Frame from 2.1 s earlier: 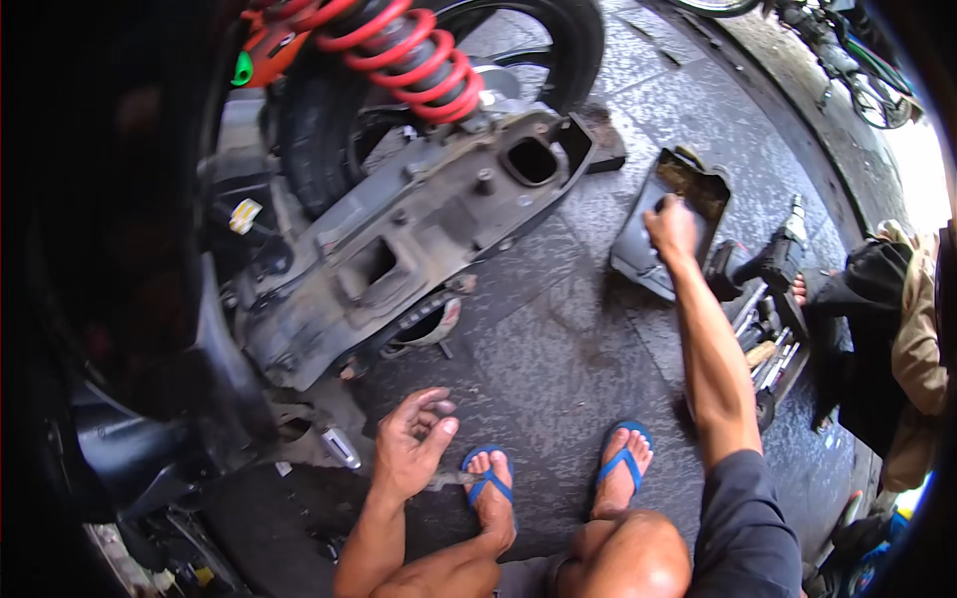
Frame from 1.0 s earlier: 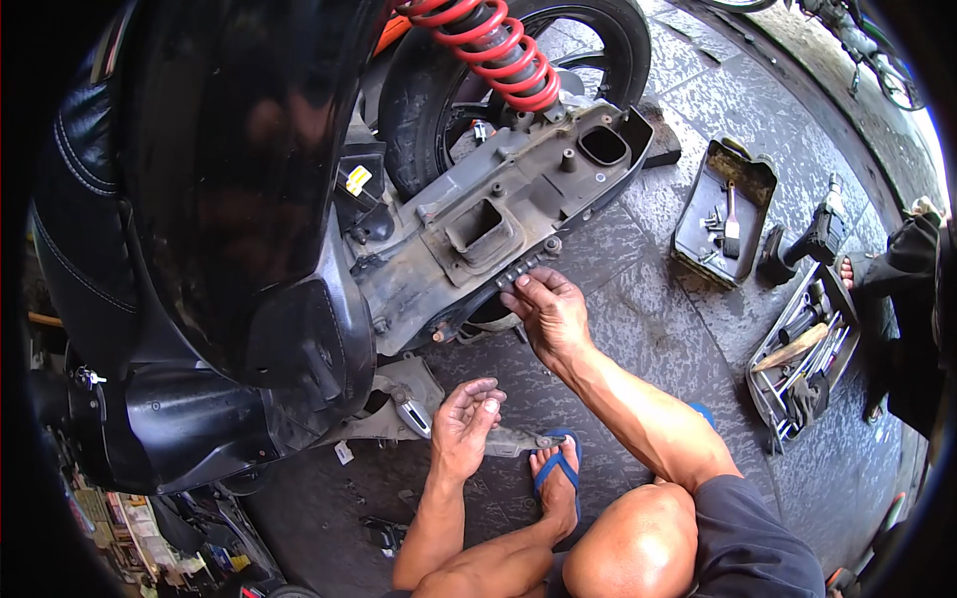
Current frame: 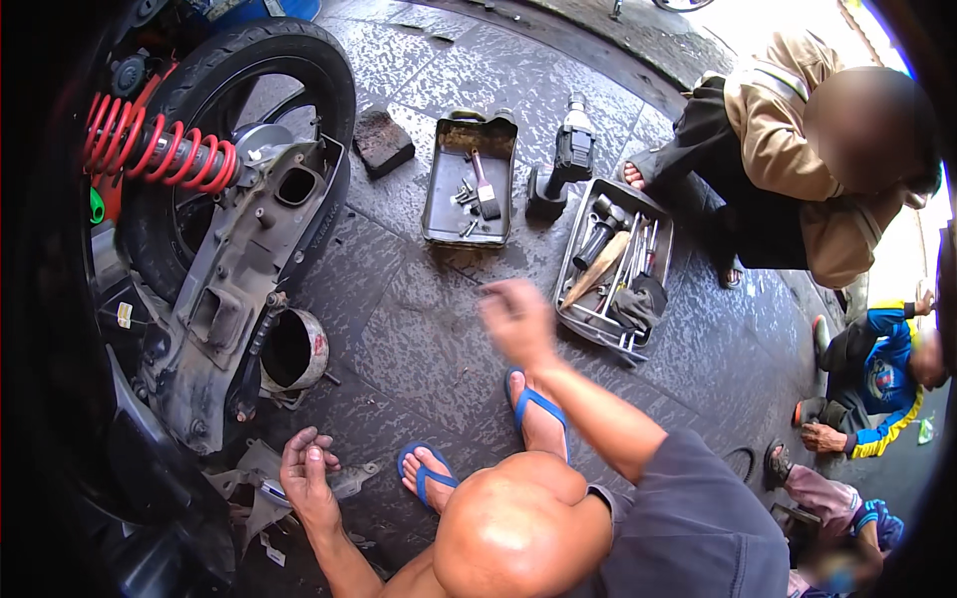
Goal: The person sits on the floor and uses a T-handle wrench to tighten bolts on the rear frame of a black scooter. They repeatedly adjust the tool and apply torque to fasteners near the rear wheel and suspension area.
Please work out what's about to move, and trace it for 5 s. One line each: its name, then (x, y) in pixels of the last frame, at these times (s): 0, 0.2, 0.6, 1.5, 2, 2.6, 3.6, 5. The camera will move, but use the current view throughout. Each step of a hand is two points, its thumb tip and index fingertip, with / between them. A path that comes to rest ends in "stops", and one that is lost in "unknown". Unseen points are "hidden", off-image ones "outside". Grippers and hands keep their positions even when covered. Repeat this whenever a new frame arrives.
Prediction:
steel T-handle wrench: hidden hidden hidden hidden hidden (658, 288) (426, 403) (359, 372)
dark grey rag: (640, 303) (634, 299) (566, 313) (584, 282) (591, 268) stops
left hand: (313, 446)/(314, 431) (333, 439)/(335, 427) (415, 370)/(432, 359) (477, 323)/(484, 333) (484, 381)/(490, 379) (425, 426)/(440, 426) (316, 337)/(324, 337) (281, 328)/(290, 324)
right hand: (485, 308)/(492, 295) (632, 292)/(653, 279) (580, 282)/(561, 300) (580, 254)/(592, 239) (620, 311)/(620, 312) (692, 280)/(653, 287) (482, 434)/(476, 418) (416, 414)/(413, 411)

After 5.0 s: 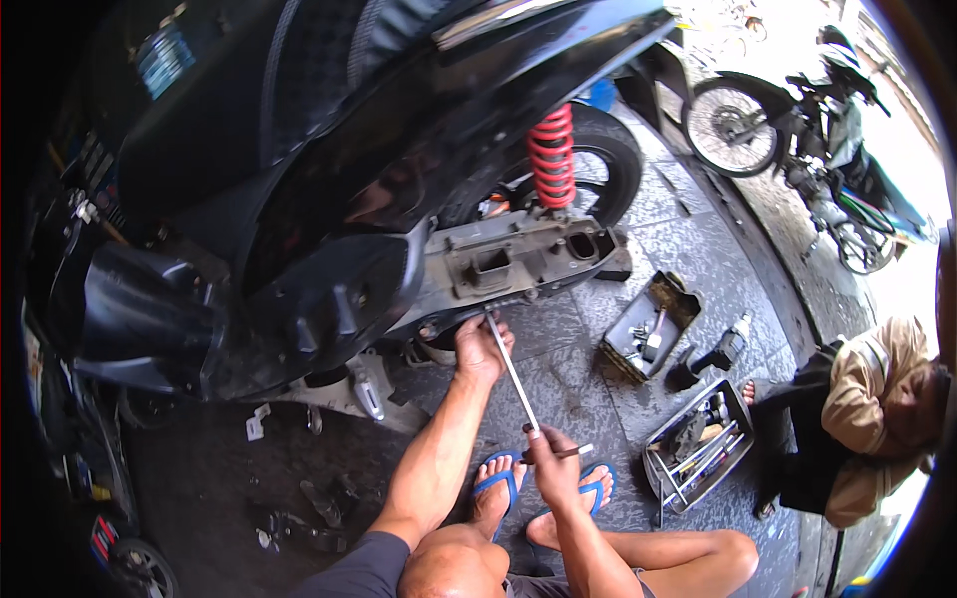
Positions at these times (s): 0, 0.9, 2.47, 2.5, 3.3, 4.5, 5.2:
left hand: (482, 310)/(491, 314) (522, 402)/(521, 422) (506, 387)/(506, 407) (507, 386)/(506, 406) (516, 394)/(513, 414) (529, 403)/(527, 425) (529, 394)/(527, 414)
right hand: (532, 432)/(525, 431) (512, 451)/(495, 469) (504, 476)/(504, 451) (511, 471)/(509, 450) (507, 470)/(509, 441) (519, 472)/(521, 448) (527, 466)/(549, 441)

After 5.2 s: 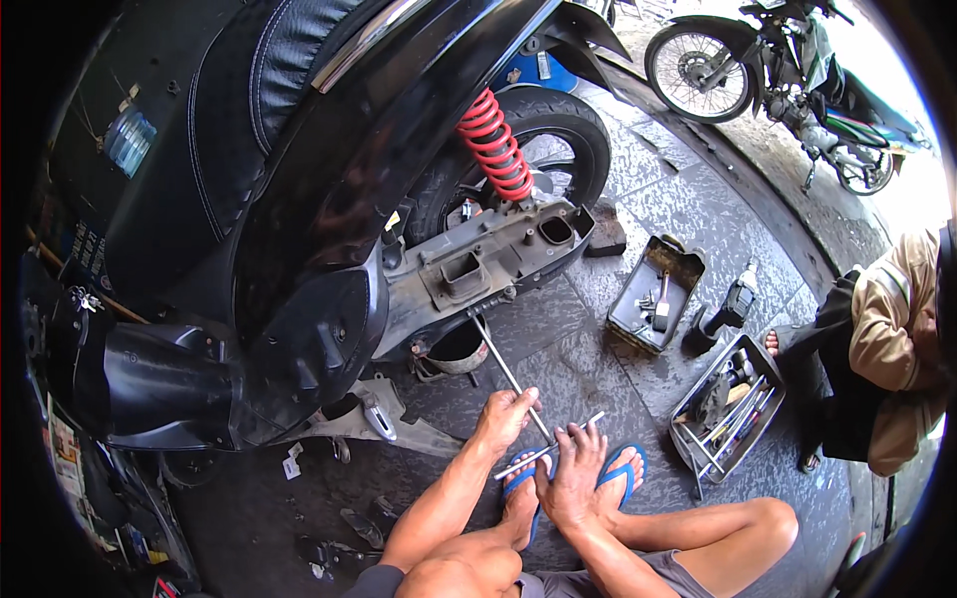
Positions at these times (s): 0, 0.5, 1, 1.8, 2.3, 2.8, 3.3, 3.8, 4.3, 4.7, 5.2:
steel T-handle wrench: (514, 383) (512, 381) (508, 375) (515, 375) (514, 380) (757, 437) (744, 549) (740, 562) (739, 549) stops
black plastic parts tray with brush and bolts: (655, 295) (655, 295) (655, 295) (655, 295) (655, 295) (655, 295) (655, 295) (628, 330) (603, 353) (605, 351) (609, 350)
left hand: (535, 390)/(538, 410) (530, 386)/(535, 406) (528, 383)/(532, 401) (624, 479)/(606, 428) (641, 449)/(618, 421) (589, 351)/(586, 359) (622, 358)/(630, 338) (581, 370)/(579, 368) (558, 382)/(554, 381) (567, 383)/(564, 380) (578, 349)/(574, 352)
right hand: (546, 463)/(562, 435) (576, 430)/(555, 442) (525, 429)/(540, 411) (514, 434)/(521, 429) (523, 433)/(527, 428) (765, 465)/(769, 461) (759, 562)/(768, 570) (751, 576)/(754, 589) (754, 575)/(754, 586) stops

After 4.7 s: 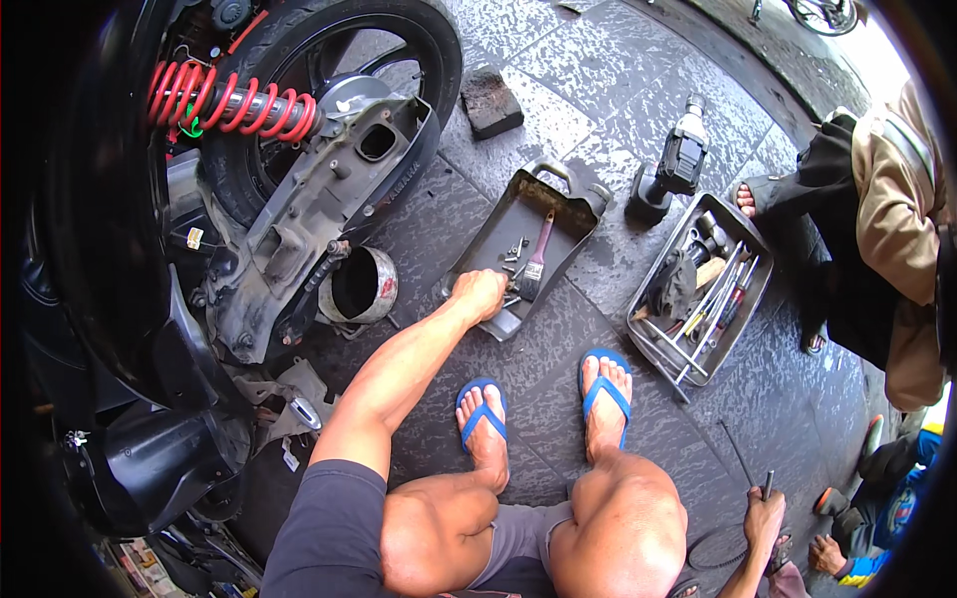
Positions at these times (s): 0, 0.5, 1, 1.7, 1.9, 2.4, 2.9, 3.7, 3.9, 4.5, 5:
steel T-handle wrench: (740, 457) (742, 457) (751, 458) (519, 307) (497, 304) (454, 249) (400, 207) (391, 249) (397, 247) (399, 240) (404, 242)
small steel bolt: hidden (493, 251) (511, 247) (394, 217) (385, 223) (322, 199) (287, 190) hidden hidden hidden hidden
left hand: (496, 294)/(493, 290) (493, 255)/(491, 259) (507, 257)/(508, 265) (388, 208)/(398, 216) (381, 212)/(389, 221) (367, 182)/(370, 175) (351, 166)/(341, 159) (464, 275)/(488, 306) (464, 268)/(484, 295) (477, 269)/(498, 290) (463, 271)/(483, 292)
right hand: (755, 491)/(759, 499) (758, 490)/(761, 497) (768, 480)/(769, 483) (640, 418)/(643, 394) (612, 406)/(618, 380) (528, 329)/(535, 305) (439, 267)/(462, 253) (493, 373)/(479, 329) (490, 383)/(462, 344) (484, 344)/(493, 368) (528, 392)/(518, 386)

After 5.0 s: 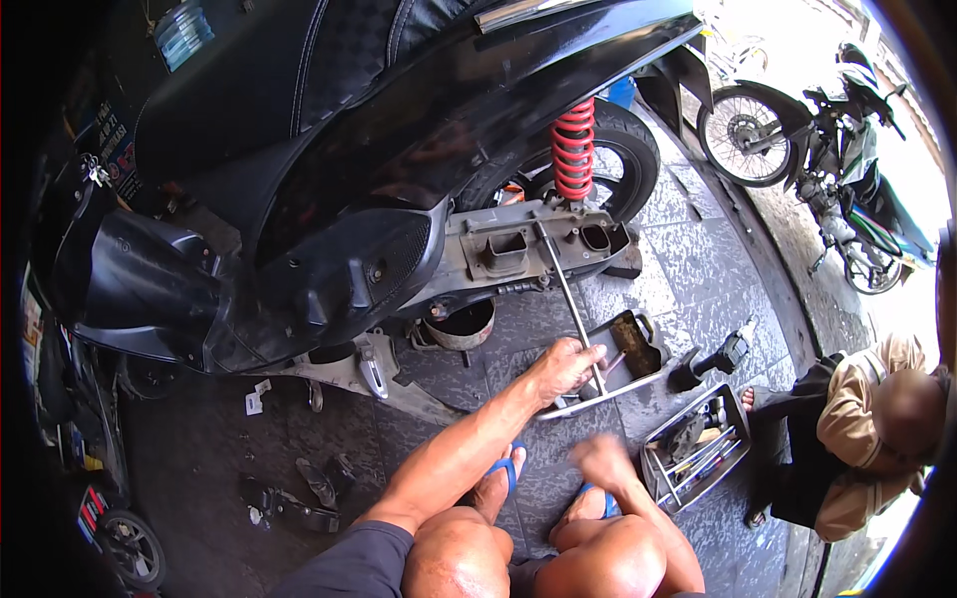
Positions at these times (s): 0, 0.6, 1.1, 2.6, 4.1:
steel T-handle wrench: (574, 309) (575, 305) (575, 309) (655, 494) (682, 415)
left hand: (604, 349)/(603, 370) (597, 332)/(598, 347) (564, 320)/(577, 332) (558, 375)/(559, 375) (605, 303)/(608, 311)
right hand: (588, 453)/(578, 447) (572, 455)/(560, 447) (561, 384)/(615, 344) (674, 524)/(673, 539) (721, 494)/(705, 508)

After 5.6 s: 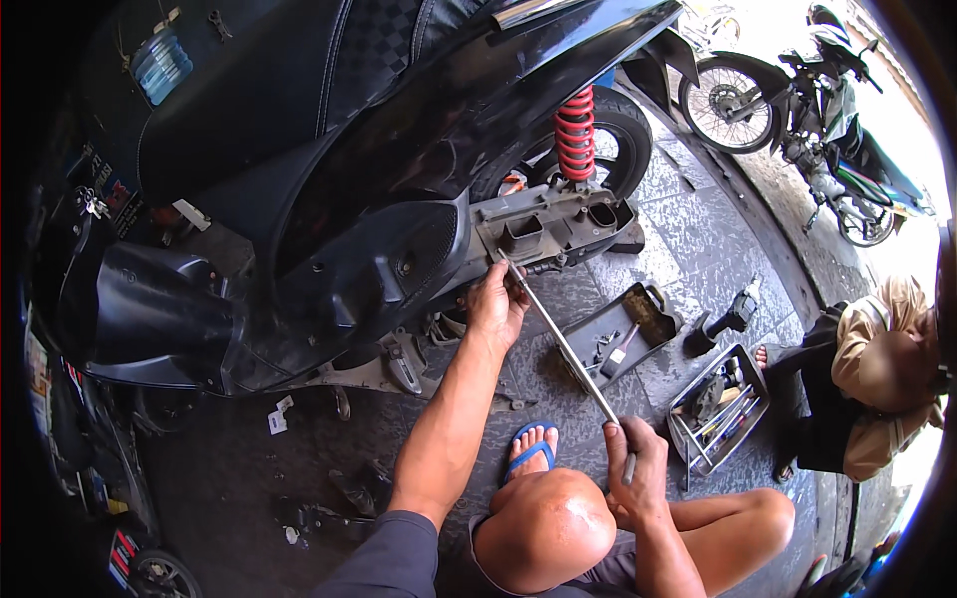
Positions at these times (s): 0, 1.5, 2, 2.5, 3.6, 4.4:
steel T-handle wrench: (561, 341) (525, 304) (530, 330) (527, 313) (538, 325) (685, 299)
left hand: (499, 260)/(507, 265) (557, 344)/(563, 368) (546, 327)/(541, 350) (535, 307)/(529, 330) (543, 320)/(542, 340) (608, 319)/(618, 324)
right hand: (611, 428)/(613, 433) (551, 377)/(523, 389) (548, 398)/(568, 368) (534, 390)/(523, 392) (587, 408)/(584, 392) (722, 369)/(724, 367)

